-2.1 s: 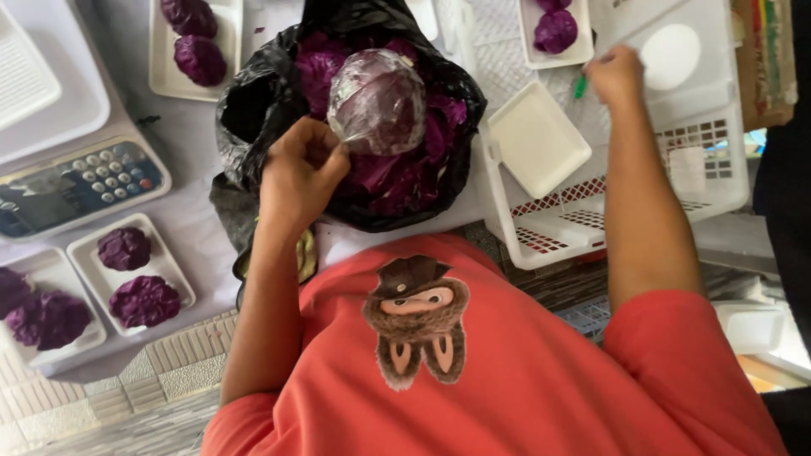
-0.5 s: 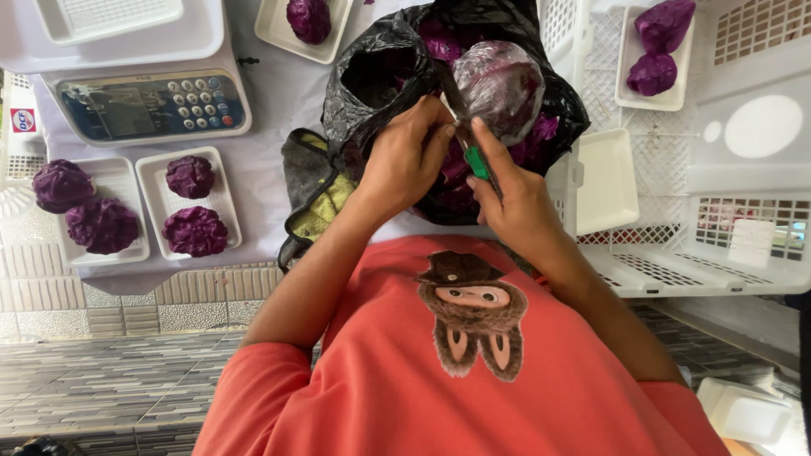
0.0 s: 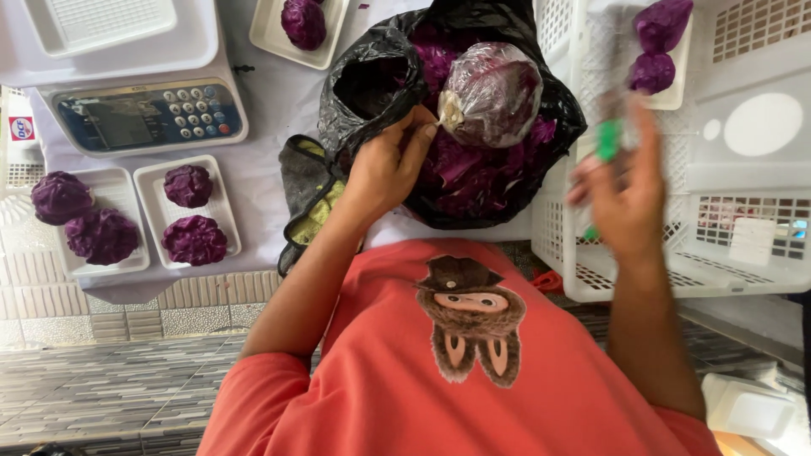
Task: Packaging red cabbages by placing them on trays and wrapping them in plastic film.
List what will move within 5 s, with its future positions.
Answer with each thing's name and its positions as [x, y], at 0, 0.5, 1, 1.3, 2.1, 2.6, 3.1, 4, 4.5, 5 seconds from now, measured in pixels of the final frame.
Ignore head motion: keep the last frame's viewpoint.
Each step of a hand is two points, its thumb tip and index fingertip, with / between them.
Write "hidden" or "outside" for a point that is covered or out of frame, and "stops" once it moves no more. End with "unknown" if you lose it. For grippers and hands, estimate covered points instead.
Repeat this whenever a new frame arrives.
large red cabbage: [492, 95] [498, 90] [500, 93] [502, 91] [505, 102] [499, 118] [560, 84] [491, 110] [464, 108] [498, 195]
green-handled knife: [608, 137] [643, 176] [655, 184] stops
clear plastic wrap: [485, 98] [492, 92] [492, 86] [493, 81] [493, 90] [486, 100] [467, 132] [497, 75] [523, 89] [529, 120]
left hand: [428, 128]/[435, 130] [426, 111]/[427, 105] [461, 112]/[462, 117] [479, 127]/[461, 110] [485, 129]/[475, 66] [440, 102]/[429, 110] [437, 129]/[413, 133] [504, 168]/[457, 59] [475, 165]/[421, 73] [444, 257]/[489, 99]
right hand: [595, 155]/[632, 100] [633, 181]/[659, 169] [474, 146]/[526, 62] [467, 132]/[521, 62] [476, 158]/[528, 57] [477, 171]/[531, 76] [597, 98]/[565, 45] [535, 128]/[546, 87] [578, 91]/[581, 96] [618, 77]/[618, 76]

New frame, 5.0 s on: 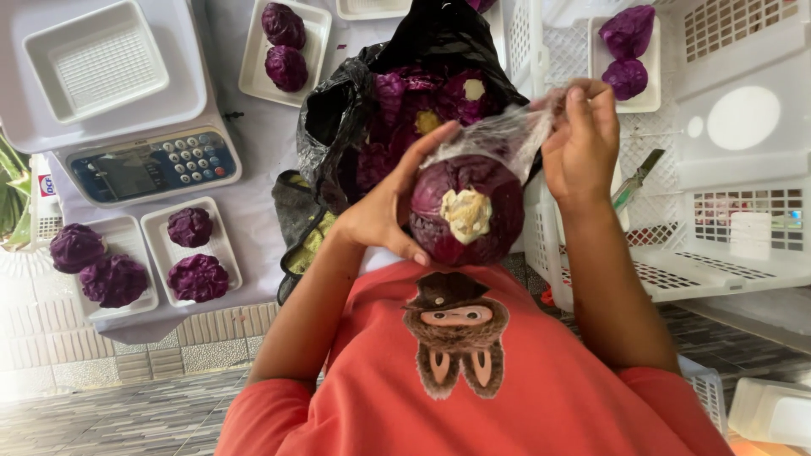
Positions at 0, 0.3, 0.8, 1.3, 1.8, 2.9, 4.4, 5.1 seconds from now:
large red cabbage: [466, 210] [450, 144] [471, 152] [507, 136] [449, 147] [429, 126] [424, 125] [412, 122]
clear plastic wrap: [501, 136] [416, 101] [428, 114] [402, 121] [373, 115] hidden hidden hidden
left hand: [419, 274]/[451, 122] [462, 218]/[394, 79] [415, 135]/[412, 122] [429, 159]/[414, 126] [438, 191]/[422, 87] [424, 162]/[398, 85] [447, 160]/[393, 92] [429, 153]/[379, 89]
right hand: [580, 88]/[580, 86] [491, 184]/[528, 102] [481, 205]/[508, 102] [540, 156]/[527, 87] [479, 201]/[489, 97] [453, 180]/[485, 128] [488, 128]/[468, 104] [458, 136]/[447, 100]

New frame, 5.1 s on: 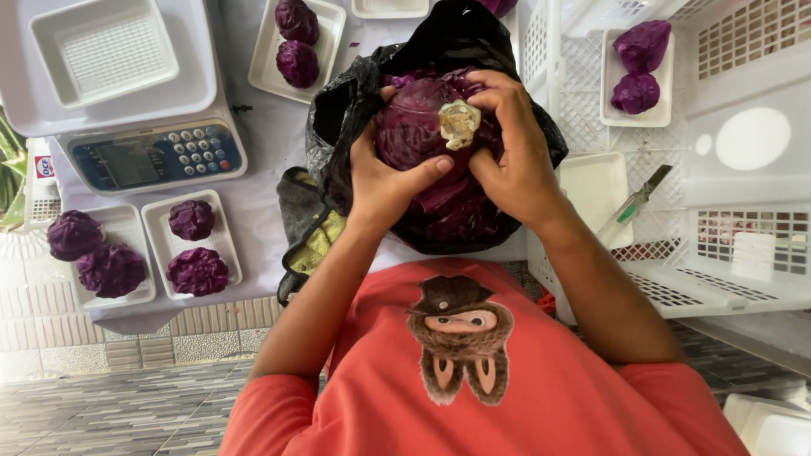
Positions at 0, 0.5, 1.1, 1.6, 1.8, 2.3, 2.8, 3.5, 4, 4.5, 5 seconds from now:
large red cabbage: [431, 125] [439, 131] [429, 130] [427, 121] [452, 123] [456, 107] [437, 115] [417, 124] [425, 140] [436, 146] [453, 176]
red cabbage leaf: hidden hidden [502, 146] [518, 120] [553, 126] [540, 141] [567, 75] hidden hidden hidden hidden
red cabbage leaf: hidden hidden hidden hidden hidden hidden hidden hidden hidden [441, 91] [480, 95]
left hand: [447, 158]/[398, 90] [452, 162]/[399, 95] [386, 133]/[390, 98] [379, 129]/[379, 105] [422, 146]/[404, 100] [475, 135]/[406, 84] [387, 118]/[446, 104] [370, 121]/[406, 111] [401, 131]/[408, 116] [416, 144]/[416, 117] [434, 195]/[443, 121]
right hand: [477, 143]/[470, 106] [519, 116]/[485, 102] [511, 145]/[503, 58] [506, 145]/[509, 117] [507, 114]/[505, 74] [511, 113]/[511, 76] [541, 63]/[519, 61] [494, 137]/[502, 46] [464, 163]/[442, 90] [492, 102]/[471, 89] [486, 61]/[473, 74]

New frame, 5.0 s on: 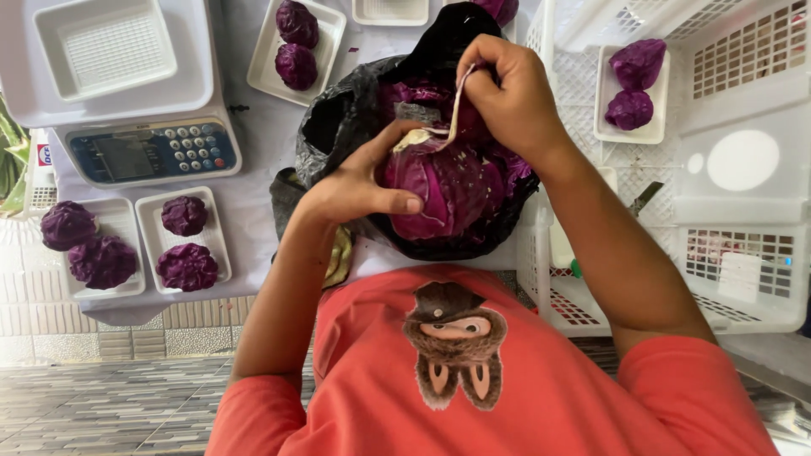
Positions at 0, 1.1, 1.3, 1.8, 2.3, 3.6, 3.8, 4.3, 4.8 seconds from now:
large red cabbage: [437, 186] [440, 163] [427, 130] [452, 135] [460, 131] [474, 107] [472, 115] [478, 113] [465, 153]
red cabbage leaf: [466, 108] [509, 66] [485, 113] hidden hidden hidden hidden hidden hidden
red cabbage leaf: hidden hidden hidden hidden hidden hidden [402, 112] [399, 93] hidden
left hand: [416, 204]/[430, 131] [395, 205]/[430, 112] [371, 141]/[413, 101] [445, 168]/[413, 87] [428, 173]/[429, 90] [423, 130]/[427, 53] [392, 118]/[429, 76] [384, 97]/[391, 73] [453, 176]/[456, 104]
right hand: [473, 75]/[459, 86] [489, 65]/[477, 70] [461, 138]/[452, 87] [471, 148]/[465, 79] [443, 177]/[491, 68] [459, 142]/[514, 66] [496, 134]/[490, 76] [524, 122]/[480, 78] [492, 147]/[479, 107]

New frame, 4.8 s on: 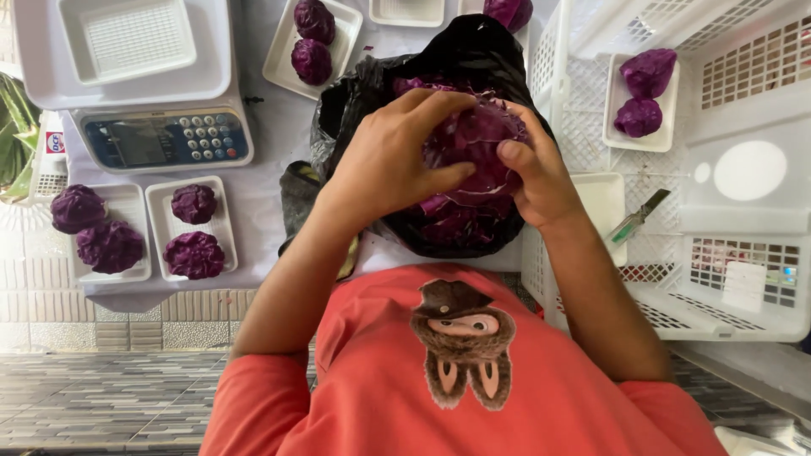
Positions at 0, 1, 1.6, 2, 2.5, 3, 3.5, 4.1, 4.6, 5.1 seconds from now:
large red cabbage: [476, 149] [473, 155] [477, 136] [490, 137] [497, 130] [497, 135] [504, 131] [493, 129] [491, 139] [492, 126]
red cabbage leaf: hidden [464, 158] [469, 130] [433, 76] [432, 84] stops
red cabbage leaf: hidden hidden hidden hidden hidden hidden [432, 90] [435, 111] [428, 115] hidden
left hand: [464, 172]/[471, 100] [430, 150]/[460, 95] [429, 127]/[449, 99] [416, 75]/[421, 80] [489, 179]/[447, 61] [459, 156]/[484, 89] [420, 97]/[441, 74] [468, 136]/[454, 103] [435, 138]/[447, 113] [509, 171]/[452, 58]
right hand: [503, 145]/[491, 106] [467, 212]/[496, 99] [446, 176]/[505, 89] [486, 171]/[518, 97] [519, 143]/[522, 101] [510, 148]/[530, 94] [555, 134]/[505, 107] [490, 138]/[511, 93] [480, 158]/[502, 100] [516, 115]/[493, 107]

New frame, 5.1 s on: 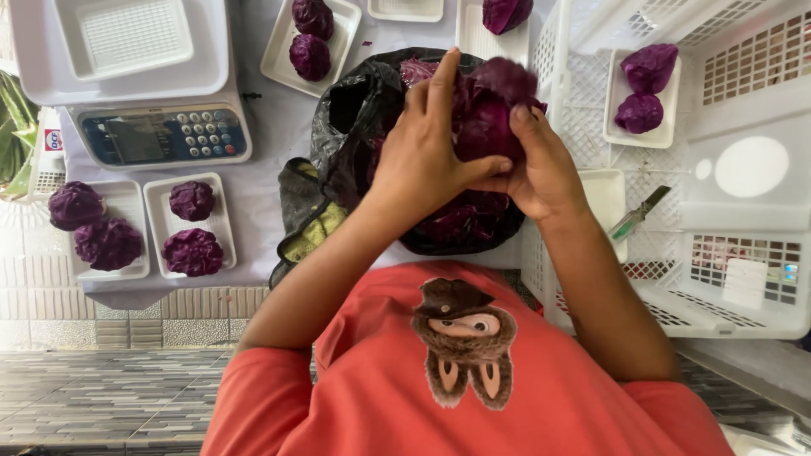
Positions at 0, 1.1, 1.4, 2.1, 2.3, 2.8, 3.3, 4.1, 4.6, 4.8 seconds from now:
large red cabbage: [492, 120] [491, 131] [485, 135] [490, 147] [484, 147] [487, 147] [514, 138] [491, 127] [505, 133] [506, 144]
red cabbage leaf: hidden hidden [486, 86] [480, 59] [482, 67] [474, 56] [398, 85] hidden hidden hidden
left hand: [509, 166]/[452, 51] [446, 145]/[482, 81] [415, 117]/[452, 86] [467, 165]/[455, 78] [442, 149]/[455, 86] [448, 100]/[440, 100] [419, 76]/[404, 76] [453, 165]/[444, 113] [433, 134]/[450, 120] [415, 113]/[432, 111]
right hand: [517, 109]/[493, 102] [491, 130]/[507, 111] [500, 147]/[510, 115] [528, 146]/[490, 124] [517, 151]/[494, 116] [523, 157]/[499, 107] [583, 119]/[503, 97] [538, 109]/[489, 114] [569, 98]/[503, 115] [569, 106]/[496, 126]

